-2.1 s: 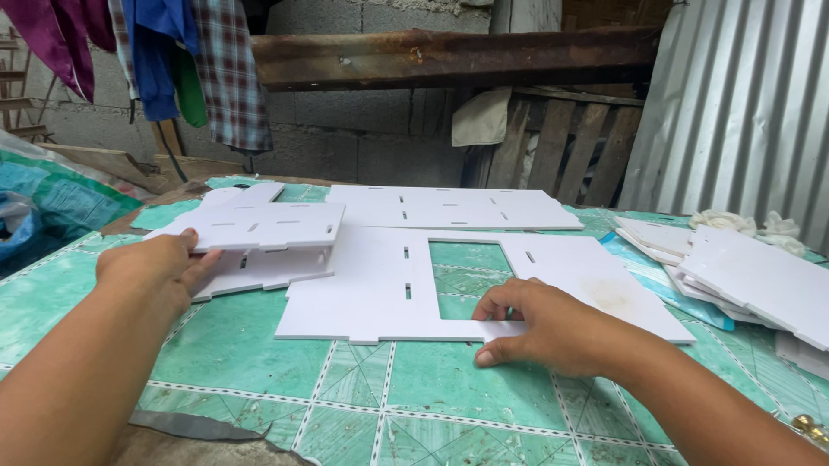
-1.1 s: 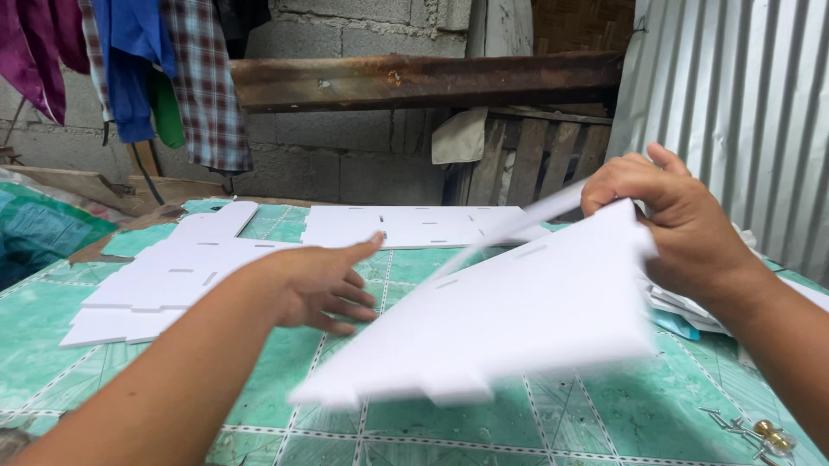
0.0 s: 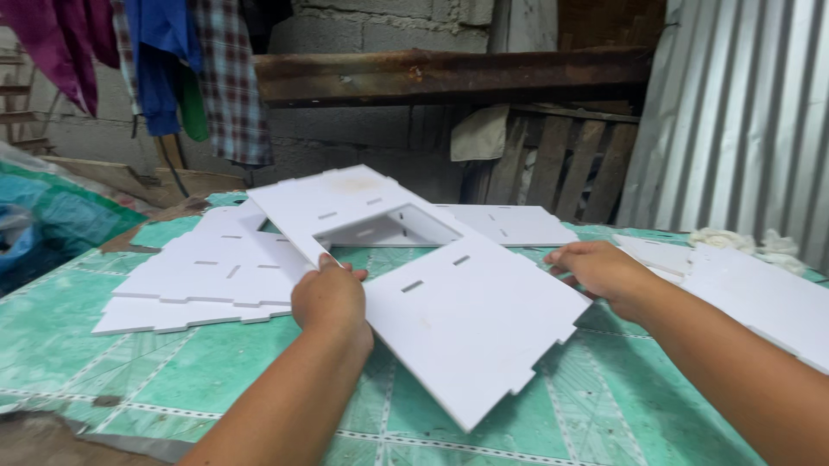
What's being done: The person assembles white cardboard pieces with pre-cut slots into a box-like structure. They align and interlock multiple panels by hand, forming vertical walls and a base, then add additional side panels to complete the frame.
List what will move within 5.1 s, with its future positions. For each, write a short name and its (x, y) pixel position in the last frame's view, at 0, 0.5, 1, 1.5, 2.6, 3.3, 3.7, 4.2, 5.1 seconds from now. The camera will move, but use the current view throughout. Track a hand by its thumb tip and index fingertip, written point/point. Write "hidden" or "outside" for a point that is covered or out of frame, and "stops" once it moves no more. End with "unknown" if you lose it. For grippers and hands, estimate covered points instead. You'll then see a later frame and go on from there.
white panel with rectangular window: (356, 214) (356, 217) (439, 224) (429, 212) (398, 174) (417, 137) (417, 132) (466, 239) (480, 245)
long white slotted panel: (469, 221) (452, 223) (445, 239) (445, 239) (446, 238) (529, 213) (571, 241) (534, 285) (536, 304)
left hand: (324, 255)/(345, 265) (308, 247)/(334, 270) (378, 237)/(347, 222) (470, 273)/(444, 276) (398, 247)/(394, 238) (405, 200)/(404, 190) (402, 197)/(397, 196) (509, 301)/(483, 311) (434, 320)/(389, 277)
right hand: (552, 258)/(545, 265) (496, 261)/(493, 245) (504, 241)/(491, 247) (497, 229)/(484, 240) (491, 272)/(473, 250) (624, 180)/(592, 172) (656, 183)/(628, 180) (592, 195)/(569, 191) (585, 180)/(572, 183)

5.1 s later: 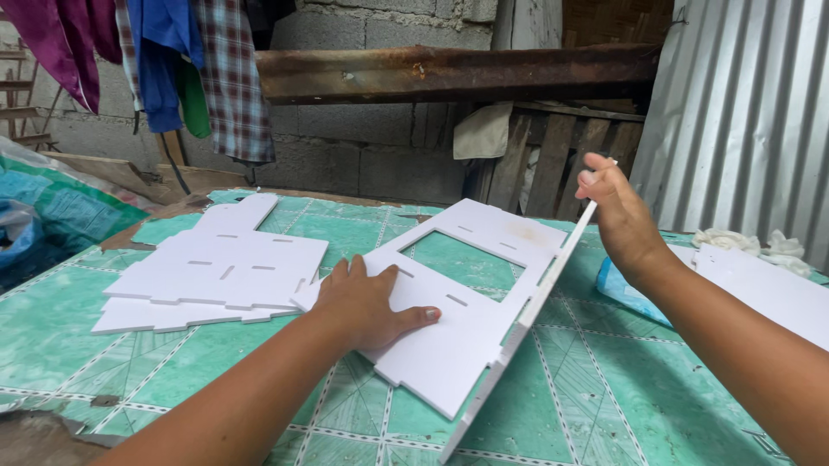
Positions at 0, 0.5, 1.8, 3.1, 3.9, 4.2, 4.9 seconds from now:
white panel with rectangular window: (482, 241) (485, 243) (491, 277) (503, 335) (506, 352) (501, 354) (497, 348)
long white slotted panel: (539, 300) (626, 285) (621, 255) (598, 243) (571, 200) (566, 211) (469, 210)
left hand: (436, 316)/(390, 272) (413, 298)/(382, 294) (488, 277)/(462, 235) (487, 331)/(429, 316) (470, 316)/(406, 279) (423, 229)/(379, 207) (361, 231)/(354, 245)
right hand: (589, 176)/(576, 178) (617, 184)/(615, 203) (626, 222)/(617, 199) (583, 201)/(564, 173) (558, 163)/(530, 139) (554, 171)/(518, 152) outside/(496, 373)

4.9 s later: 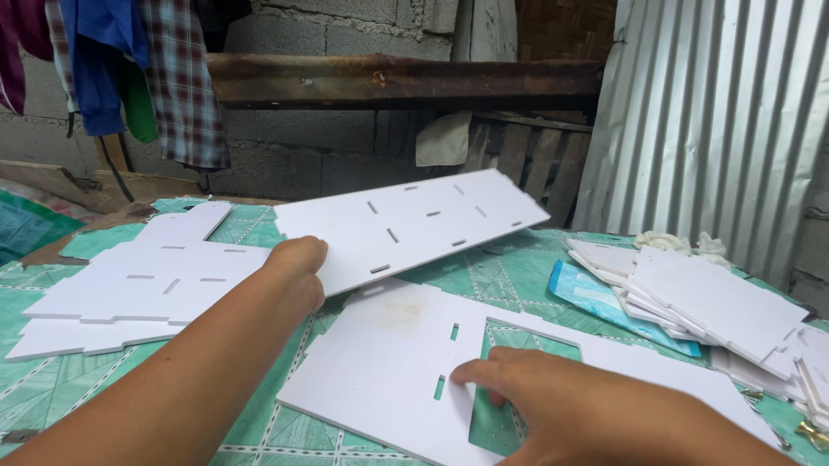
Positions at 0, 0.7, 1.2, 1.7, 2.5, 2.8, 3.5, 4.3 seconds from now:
white panel with rectangular window: (453, 359) (441, 297) (516, 254) (505, 257) (515, 228) (526, 227) (499, 223) (517, 294)
long white slotted panel: (427, 220) (405, 230) (422, 248) (463, 269) (451, 266) (451, 266) (435, 284) (463, 262)
left hand: (318, 242)/(311, 256) (325, 232)/(328, 238) (374, 287)/(367, 301) (496, 417)/(467, 324) (493, 304)/(475, 293) (498, 311)/(485, 300) (507, 403)/(398, 323) (378, 355)/(345, 294)
right hand: outside/(451, 384) (563, 309)/(506, 287) (596, 179)/(567, 195) (563, 172)/(545, 181) (555, 300)/(537, 288) (539, 294)/(532, 272) (526, 284)/(510, 270) (492, 297)/(484, 288)

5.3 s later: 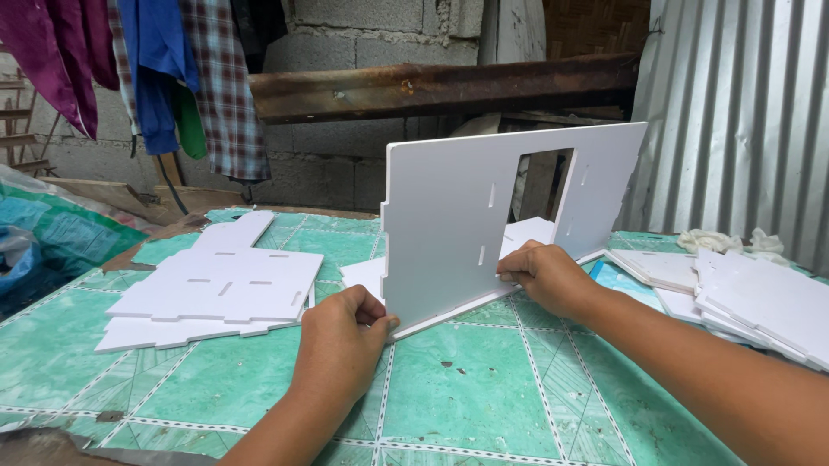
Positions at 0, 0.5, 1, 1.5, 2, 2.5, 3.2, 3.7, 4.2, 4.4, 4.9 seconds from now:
white panel with rectangular window: (492, 227) (488, 225) (488, 228) (475, 223) (468, 220) (470, 221) (447, 218) (423, 215) (417, 212) (414, 221) (412, 232)
long white slotted panel: (521, 237) (518, 235) (519, 238) (509, 248) (503, 247) (504, 246) (485, 246) (465, 248) (472, 237) stops
left hand: (391, 323)/(382, 324) (391, 325)/(382, 326) (390, 327)/(383, 318) (378, 314)/(366, 311) (372, 309)/(363, 301) (373, 313)/(362, 309) (344, 302)/(334, 296) (404, 275)/(392, 259) (461, 281)/(473, 275) (462, 278)/(473, 276) (458, 284)/(471, 282)
right hand: (516, 279)/(499, 274) (506, 278)/(494, 271) (510, 283)/(492, 274) (531, 272)/(519, 267) (529, 267)/(518, 265) (530, 270)/(516, 264) (520, 275)/(495, 265) (497, 273)/(477, 265) (570, 259)/(567, 249) (594, 255)/(613, 219) (588, 258)/(597, 236)

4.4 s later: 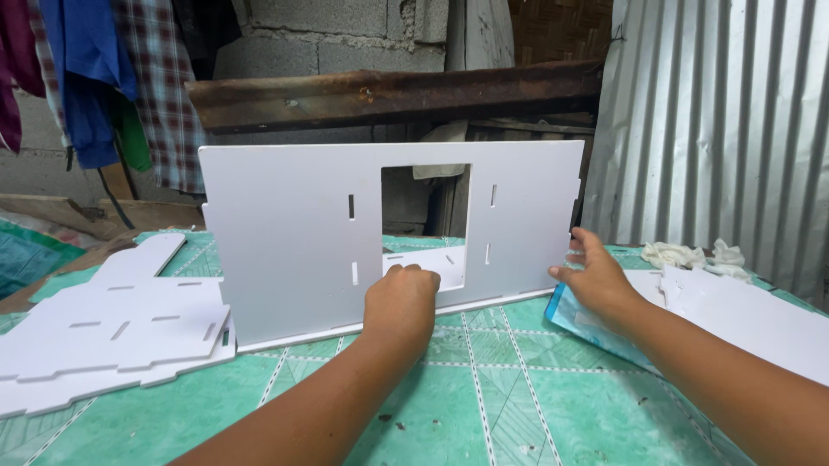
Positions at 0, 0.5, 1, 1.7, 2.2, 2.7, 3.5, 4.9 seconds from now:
white panel with rectangular window: (360, 239) (360, 251) (361, 246) (368, 246) (373, 260) (372, 300) (376, 332) (350, 338)
long white slotted panel: (425, 259) (423, 261) (424, 261) (422, 269) (428, 267) (414, 229) (427, 229) (413, 236)
left hand: (414, 301)/(427, 298) (410, 308)/(423, 305) (411, 313)/(422, 308) (182, 276)/(198, 317) (232, 281)/(239, 334) (248, 302)/(264, 309) (290, 306)/(278, 306) (265, 271)/(246, 258)
right hand: (556, 269)/(574, 230) (550, 272)/(559, 248) (552, 271)/(563, 249) (613, 195)/(570, 247) (601, 216)/(567, 259) (609, 253)/(586, 261) (579, 303)/(577, 302) (551, 240)/(552, 235)

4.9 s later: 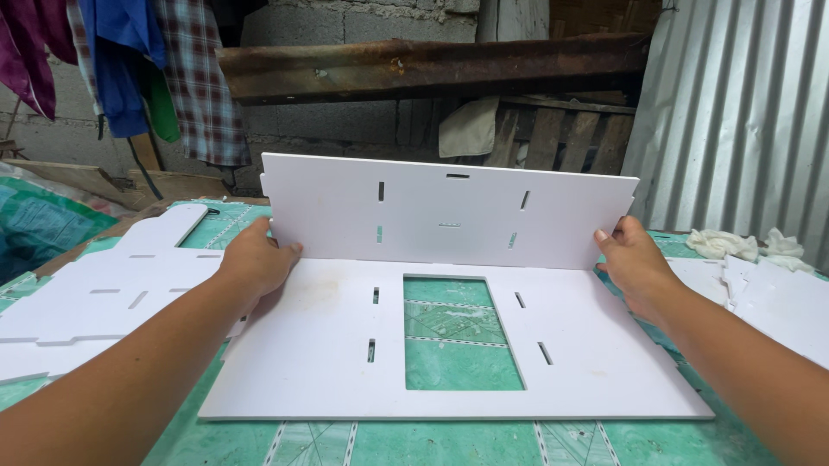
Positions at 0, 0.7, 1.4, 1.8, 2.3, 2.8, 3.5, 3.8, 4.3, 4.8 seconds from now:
white panel with rectangular window: (381, 321) (383, 327) (387, 325) (379, 332) (380, 332) (381, 328) (389, 328) (397, 323) (400, 319) (396, 326)
left hand: (298, 250)/(279, 236) (329, 265)/(282, 225) (575, 447)/(533, 318) (574, 457)/(548, 360) (575, 457)/(547, 361) outside/(530, 346) (370, 358)/(333, 303) (383, 349)/(340, 298) (387, 345)/(344, 296) (324, 306)/(307, 307)
right hand: (595, 230)/(595, 225) (606, 236)/(601, 241) (595, 215)/(598, 229) (590, 218)/(583, 231) (591, 219)/(590, 236) (591, 234)/(607, 235) (544, 316)/(558, 295) (542, 305)/(554, 283) (544, 303)/(557, 282) (548, 300)/(553, 291)

